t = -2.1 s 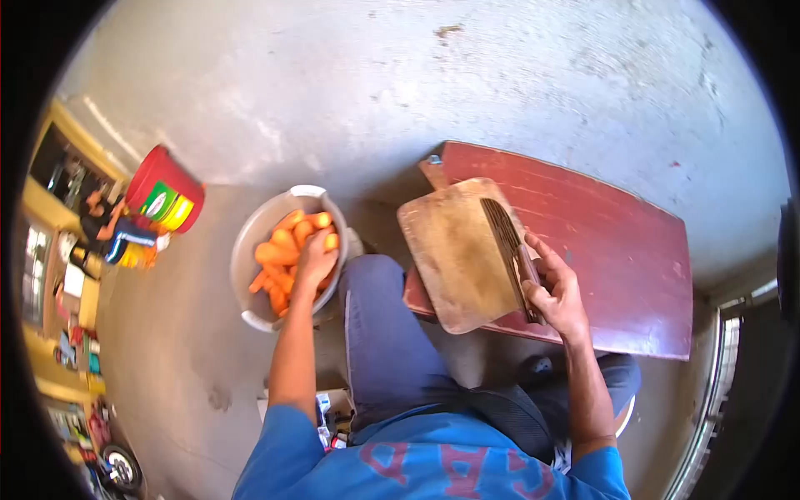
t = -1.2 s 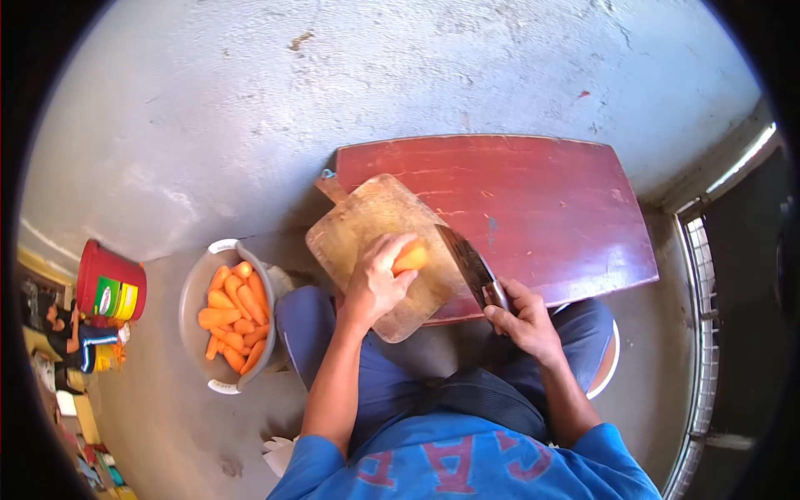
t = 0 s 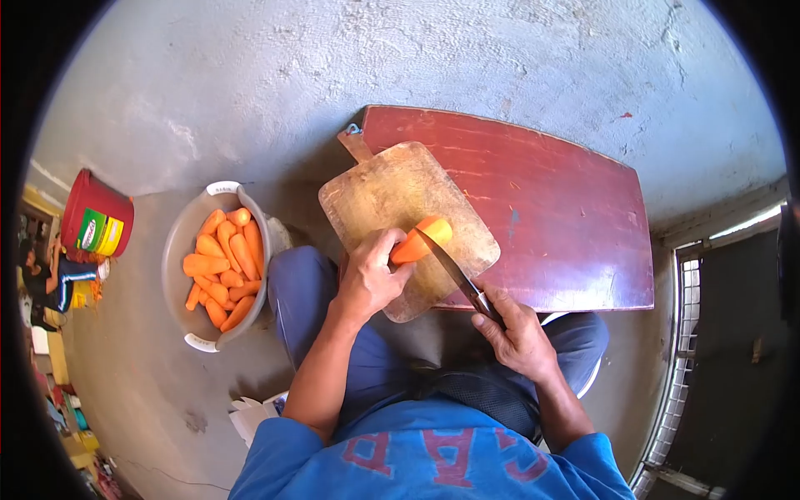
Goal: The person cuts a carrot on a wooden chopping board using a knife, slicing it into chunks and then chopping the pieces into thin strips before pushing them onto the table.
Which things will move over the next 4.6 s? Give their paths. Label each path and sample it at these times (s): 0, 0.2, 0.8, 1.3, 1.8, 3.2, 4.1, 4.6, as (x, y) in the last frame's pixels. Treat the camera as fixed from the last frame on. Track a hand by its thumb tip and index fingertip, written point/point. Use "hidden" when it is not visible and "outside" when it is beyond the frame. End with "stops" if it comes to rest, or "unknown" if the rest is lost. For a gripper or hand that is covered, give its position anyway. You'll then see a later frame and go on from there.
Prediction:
cleaver knife with wooden handle: (458, 274) (446, 265) (425, 262) (416, 243) (474, 247) (537, 263) (525, 263) (522, 261)
peeled carrot: (420, 241) (416, 239) (409, 233) (401, 233) (404, 249) (425, 259) stops
left hand: (410, 264)/(405, 236) (413, 261)/(407, 237) (408, 260)/(415, 241) (406, 268)/(416, 245) (412, 257)/(406, 230) (325, 183)/(342, 186) (344, 186)/(338, 191) (350, 187)/(337, 191)
right hand: (473, 320)/(475, 280) (468, 309)/(469, 271) (449, 314)/(449, 274) (437, 281)/(438, 257) (479, 287)/(483, 277) (546, 265)/(541, 266) (536, 255)/(535, 261) (536, 256)/(532, 261)

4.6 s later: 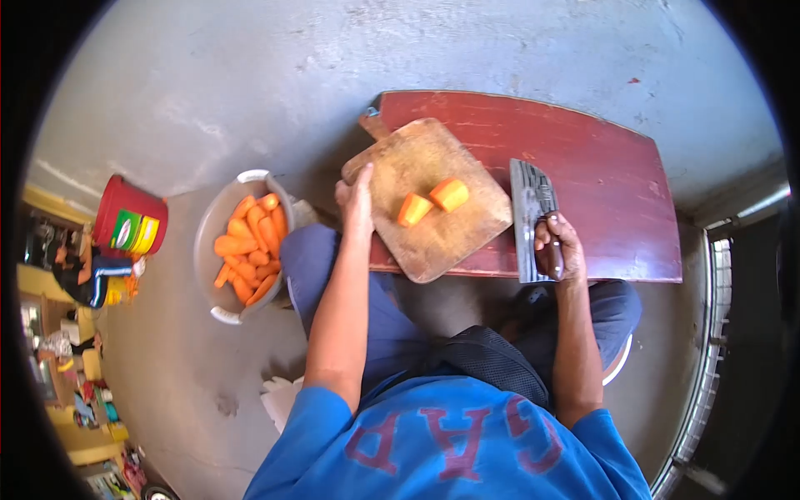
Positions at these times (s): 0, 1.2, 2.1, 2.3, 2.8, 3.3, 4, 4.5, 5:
cleaver knife with wooden handle: (535, 219) (561, 230) (561, 230) (561, 230) (561, 230) (561, 230) (561, 230) (556, 242) (560, 236)
wooden chopping board: (426, 199) (415, 204) (446, 218) (450, 215) stops
peeled carrot: (414, 209) (414, 209) (414, 209) (414, 209) (414, 209) (439, 216) (440, 214) (454, 211) (458, 200)
thick carrot chunk: (449, 194) (449, 194) (449, 194) (449, 194) (449, 194) (473, 211) (450, 169) stops
low red wooden table: (525, 181) (527, 198) (532, 213) (535, 209) (533, 200) stops
left hand: (368, 163)/(358, 170) (368, 169)/(360, 166) (402, 186)/(381, 180) (405, 185)/(387, 177) (415, 185)/(386, 158) (445, 232)/(439, 197) (444, 236)/(452, 206) (447, 236)/(466, 207) (460, 221)/(460, 202)
right hand: (552, 217)/(549, 224) (664, 264)/(664, 266) (674, 283)/(673, 280) (672, 277)/(672, 276) (594, 269)/(600, 251) (497, 248)/(493, 197) (510, 206)/(502, 156) (571, 281)/(586, 251) (565, 272)/(574, 246)

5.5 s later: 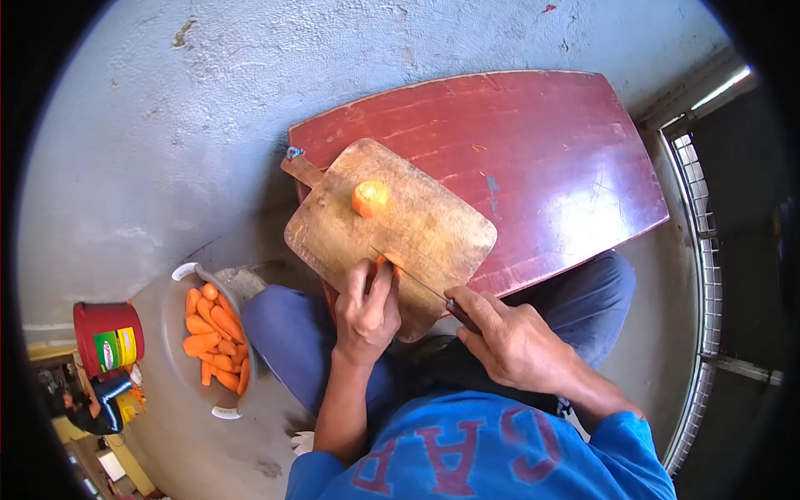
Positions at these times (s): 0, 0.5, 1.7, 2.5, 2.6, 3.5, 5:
cleaver knife with wooden handle: (425, 286) (416, 277) (401, 266) (390, 261) (395, 265) (389, 261) (376, 235)
left hand: (390, 281)/(389, 262) (386, 285)/(392, 259) (388, 276)/(386, 261) (386, 276)/(384, 260) (388, 276)/(384, 262) (388, 275)/(383, 263) (409, 279)/(386, 256)
right hand: (463, 337)/(455, 291) (453, 331)/(445, 287) (436, 307)/(430, 275) (427, 298)/(428, 275) (435, 305)/(438, 282) (437, 302)/(441, 278) (417, 266)/(414, 245)

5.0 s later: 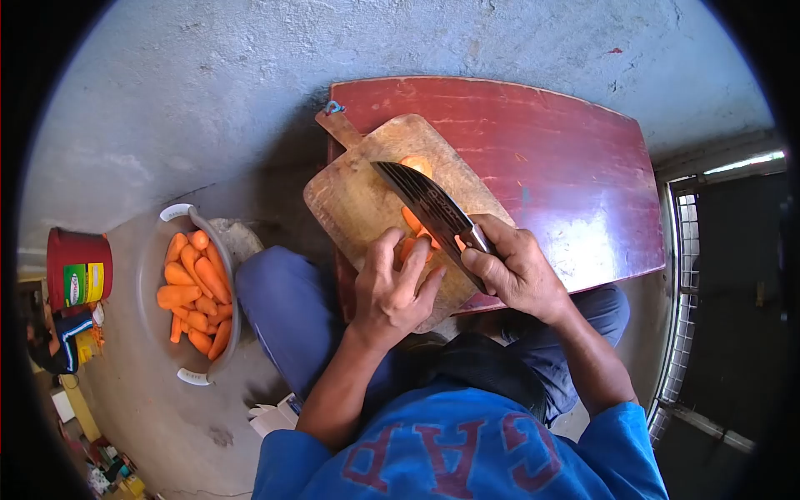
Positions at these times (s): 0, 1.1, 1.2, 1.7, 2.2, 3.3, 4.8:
cleaver knife with wooden handle: (438, 217) (457, 270) (454, 267) (453, 268) (441, 263) (428, 254) (450, 269)
left hand: (438, 269)/(425, 241) (410, 267)/(420, 244) (410, 267)/(420, 246) (410, 263)/(419, 246) (409, 269)/(421, 247) (412, 263)/(417, 250) (397, 275)/(414, 247)
right hand: (462, 259)/(459, 237) (494, 324)/(486, 269) (486, 320)/(478, 269) (487, 319)/(481, 277) (468, 309)/(463, 272) (452, 299)/(448, 264) (482, 321)/(478, 285)

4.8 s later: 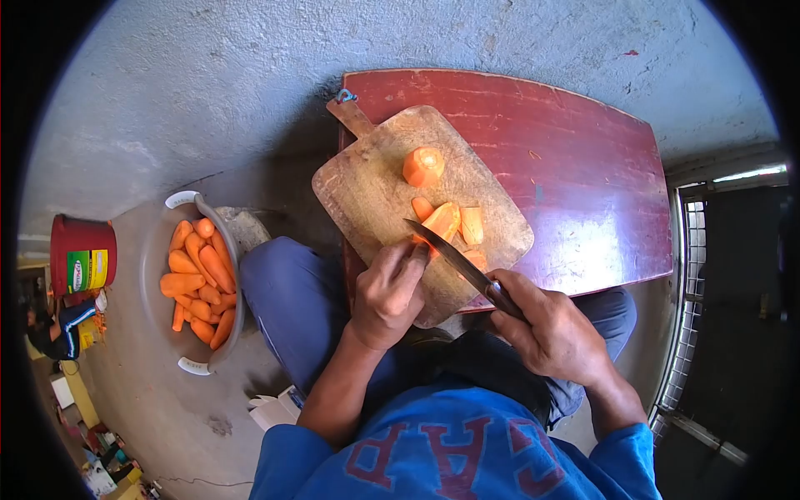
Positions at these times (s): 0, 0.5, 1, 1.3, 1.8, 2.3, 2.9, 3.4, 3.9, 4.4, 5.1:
cleaver knife with wooden handle: (462, 265) (451, 250) (454, 256) (453, 257) (436, 253) (449, 261) (460, 265) (515, 291) (476, 253) (458, 293) (459, 289)
peeled carrot: (422, 245) (422, 243) (419, 242) (418, 243) (413, 243) (419, 250) (421, 253) (428, 242) (402, 244) (411, 261) (416, 257)
left hand: (406, 270)/(426, 241) (414, 259)/(425, 242) (405, 262)/(421, 241) (405, 265)/(421, 241) (411, 258)/(420, 244) (417, 258)/(418, 247) (425, 256)/(419, 243) (430, 250)/(426, 224) (413, 251)/(407, 224) (418, 271)/(406, 251) (412, 262)/(409, 245)
right hand: (494, 320)/(491, 283) (480, 298)/(482, 273) (484, 305)/(487, 280) (486, 310)/(481, 276) (463, 291)/(462, 270) (476, 307)/(479, 280) (486, 310)/(486, 285) (540, 333)/(536, 302) (505, 289)/(500, 259) (482, 334)/(480, 305) (479, 335)/(484, 312)

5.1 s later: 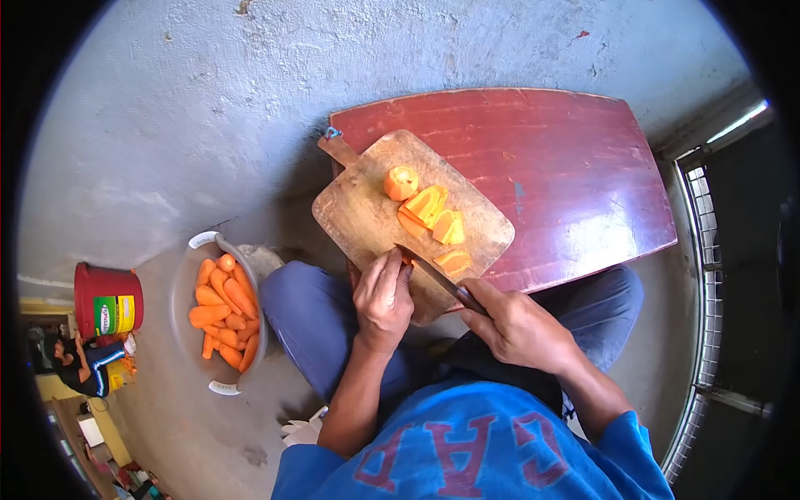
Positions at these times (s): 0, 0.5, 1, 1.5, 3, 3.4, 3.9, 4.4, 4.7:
cleaver knife with wooden handle: (441, 280) (433, 268) (436, 273) (423, 267) (489, 299) (474, 244) (461, 269) (468, 288) (467, 294)
peeled carrot: (406, 261) (407, 259) (407, 259) (403, 259) (402, 242) (400, 251) (420, 261) (434, 269) (432, 265)
left hand: (403, 266)/(398, 251) (403, 263)/(400, 253) (403, 264)/(401, 253) (402, 264)/(398, 252) (416, 249)/(400, 218) (405, 260)/(400, 240) (423, 275)/(415, 253) (433, 282)/(435, 264) (430, 288)/(436, 266)
right hand: (465, 320)/(468, 298) (453, 296)/(454, 279) (462, 313)/(466, 290) (443, 303)/(452, 288) (526, 332)/(514, 309) (516, 256)/(493, 233) (491, 310)/(488, 288) (492, 329)/(493, 302) (487, 334)/(492, 305)

